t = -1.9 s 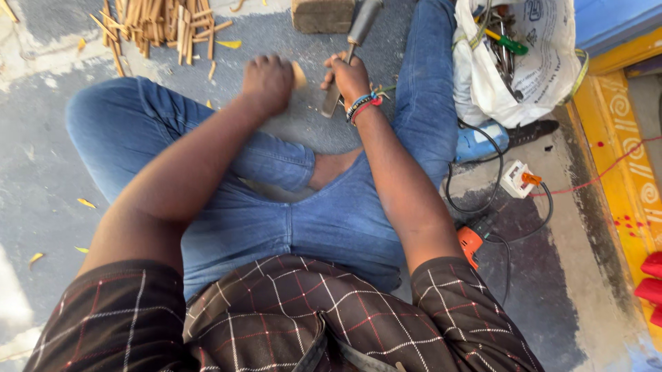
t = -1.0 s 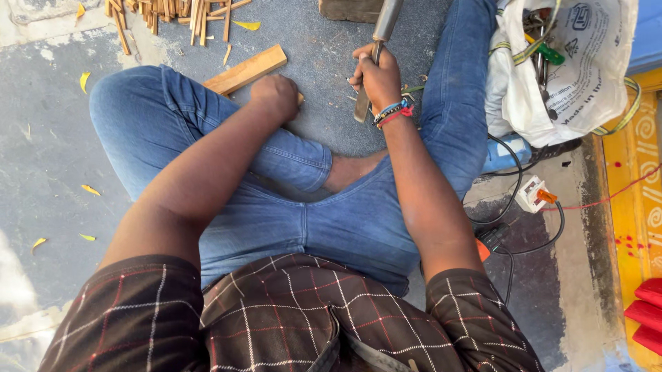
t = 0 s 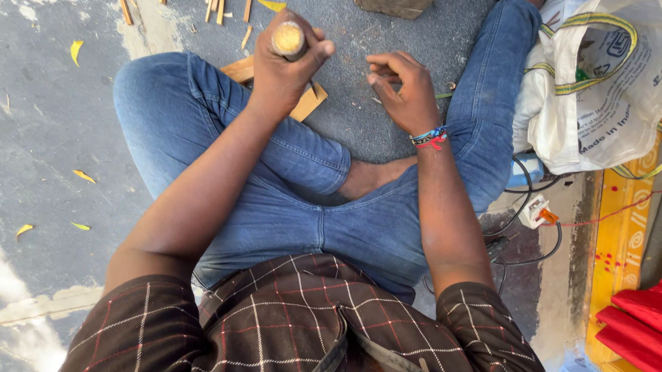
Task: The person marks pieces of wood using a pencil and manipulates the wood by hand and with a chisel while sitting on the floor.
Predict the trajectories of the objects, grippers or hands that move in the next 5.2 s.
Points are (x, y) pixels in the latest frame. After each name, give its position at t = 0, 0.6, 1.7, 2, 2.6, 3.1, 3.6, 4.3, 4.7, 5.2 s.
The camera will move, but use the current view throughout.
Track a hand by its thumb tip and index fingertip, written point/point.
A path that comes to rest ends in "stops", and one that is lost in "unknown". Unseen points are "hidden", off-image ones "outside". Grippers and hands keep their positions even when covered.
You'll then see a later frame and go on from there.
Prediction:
wide chisel with grey handle: (293, 60) (306, 80) (326, 102) (328, 79) (313, 86) (439, 63) (428, 56) (419, 58) (415, 69) (415, 69)
tapered light wood piece: (246, 68) (246, 68) (246, 68) (246, 68) (246, 68) (269, 61) (283, 40) (350, 47) (356, 72) (349, 83)
tapered light wood piece: (306, 103) (306, 103) (306, 103) (306, 103) (306, 103) (306, 103) (306, 103) (306, 103) (306, 103) (298, 74)
left hand: (330, 47)/(312, 47) (323, 62)/(312, 77) (316, 106)/(310, 110) (313, 99)/(308, 101) (307, 51)/(305, 57) (292, 73)/(298, 30) (295, 38)/(302, 18) (337, 11)/outside (337, 47)/(333, 34) (299, 83)/(291, 67)
right hand: (371, 79)/(369, 61) (385, 57)/(384, 50) (250, 104)/(263, 111) (278, 78)/(281, 93) (351, 122)/(368, 61) (430, 62)/(435, 62) (419, 60)/(426, 55) (401, 48)/(418, 53) (343, 54)/(345, 40) (340, 82)/(346, 48)

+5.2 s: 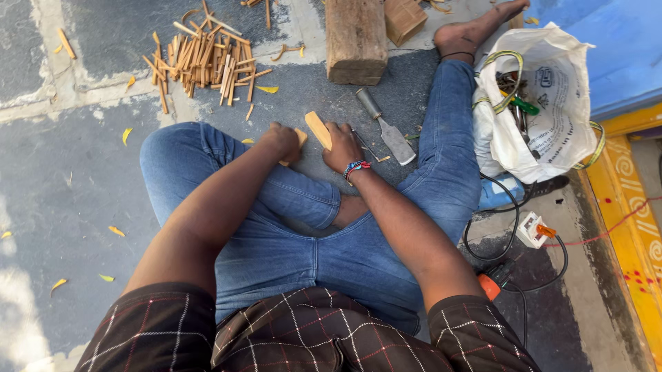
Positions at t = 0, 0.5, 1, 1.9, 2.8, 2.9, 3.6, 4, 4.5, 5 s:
tapered light wood piece: (331, 146) (326, 139) (325, 141) (319, 137) (318, 134) (318, 134) (316, 131) (317, 127) (332, 98) (318, 86)
tapered light wood piece: (292, 147) (291, 113) (296, 106) (303, 134) (304, 133) (304, 133) (303, 131) (306, 126) (314, 87) (301, 77)
left hand: (296, 156)/(288, 146) (301, 132)/(293, 102) (306, 121)/(298, 97) (307, 117)/(304, 94) (309, 118)/(305, 93) (309, 118)/(305, 93) (309, 116)/(303, 92) (311, 116)/(295, 87) (333, 117)/(334, 80) (331, 108)/(306, 86)
right hand: (327, 149)/(328, 124) (319, 143)/(328, 118) (314, 128)/(324, 104) (315, 122)/(319, 96) (314, 120)/(323, 106) (313, 120)/(323, 105) (307, 125)/(321, 105) (303, 135)/(321, 105) (330, 122)/(350, 79) (331, 123)/(326, 73)

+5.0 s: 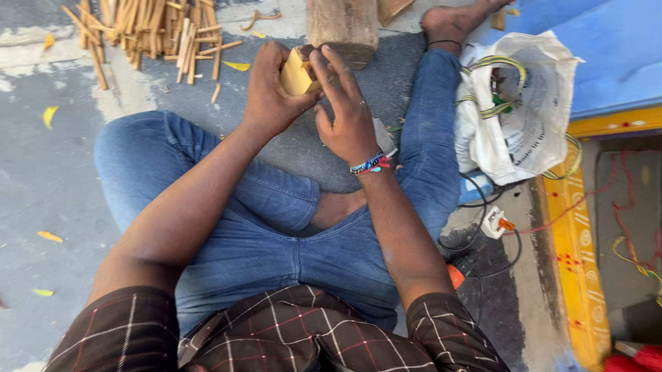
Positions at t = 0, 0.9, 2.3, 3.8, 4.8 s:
tapered light wood piece: (308, 76) (313, 97) (345, 108) (335, 111) (352, 124)
tapered light wood piece: (293, 79) (296, 96) (330, 95) (327, 98) (336, 118)
left hand: (318, 92)/(290, 64) (326, 81)/(288, 64) (335, 103)/(324, 78) (338, 110)/(322, 81) (345, 118)/(339, 80)
right hand: (318, 110)/(317, 56) (297, 114)/(318, 77) (334, 104)/(355, 88) (331, 105)/(342, 91) (359, 98)/(363, 82)

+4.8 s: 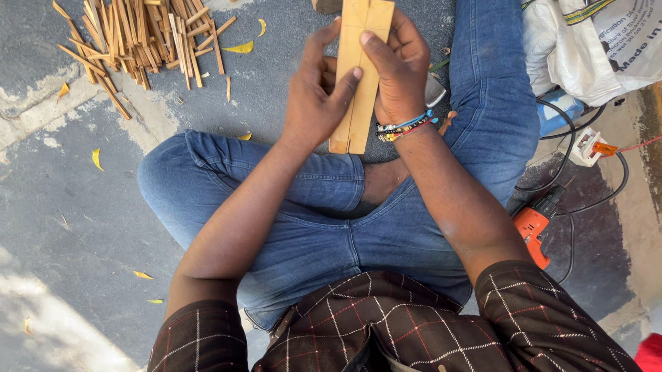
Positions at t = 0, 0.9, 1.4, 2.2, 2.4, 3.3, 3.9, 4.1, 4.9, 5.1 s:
tapered light wood piece: (368, 77) (385, 80) (390, 84) (389, 91) (387, 95) (388, 96) (388, 99) (388, 100) (377, 94) (375, 94)
tapered light wood piece: (346, 76) (361, 79) (366, 81) (364, 88) (364, 92) (364, 93) (364, 94) (364, 95) (354, 92) (352, 91)
left hand: (357, 73)/(334, 22) (373, 87)/(344, 37) (375, 90)/(348, 45) (375, 97)/(349, 42) (376, 100)/(349, 42) (374, 100)/(349, 46) (377, 103)/(355, 51) (375, 103)/(357, 48) (363, 94)/(342, 42) (361, 92)/(340, 40)
right hand: (369, 39)/(371, 9) (386, 45)/(392, 9) (390, 49)/(392, 13) (392, 59)/(397, 17) (392, 60)/(398, 16) (390, 63)/(398, 20) (443, 37)/(400, 31) (431, 37)/(391, 33) (371, 70)/(373, 28) (369, 71)/(371, 28)

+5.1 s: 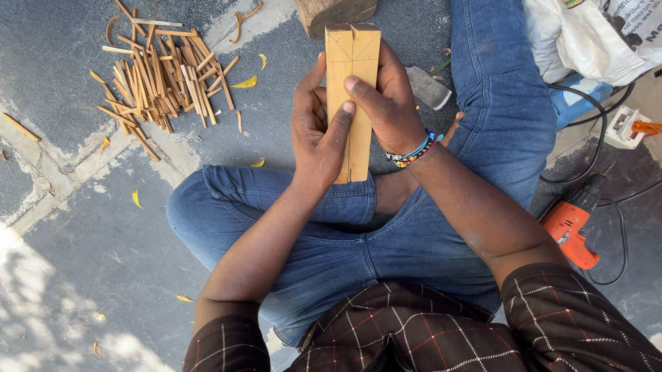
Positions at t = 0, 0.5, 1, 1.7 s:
tapered light wood piece: (362, 104) (359, 105) (356, 105) (342, 103)
tapered light wood piece: (339, 105) (336, 105) (334, 105) (321, 84)
left hand: (349, 105)/(321, 60) (346, 103)/(318, 60) (345, 103)/(318, 59) (313, 83)/(331, 64)
right hand: (350, 84)/(349, 43) (348, 83)/(347, 42) (387, 53)/(345, 44) (329, 97)/(333, 62)

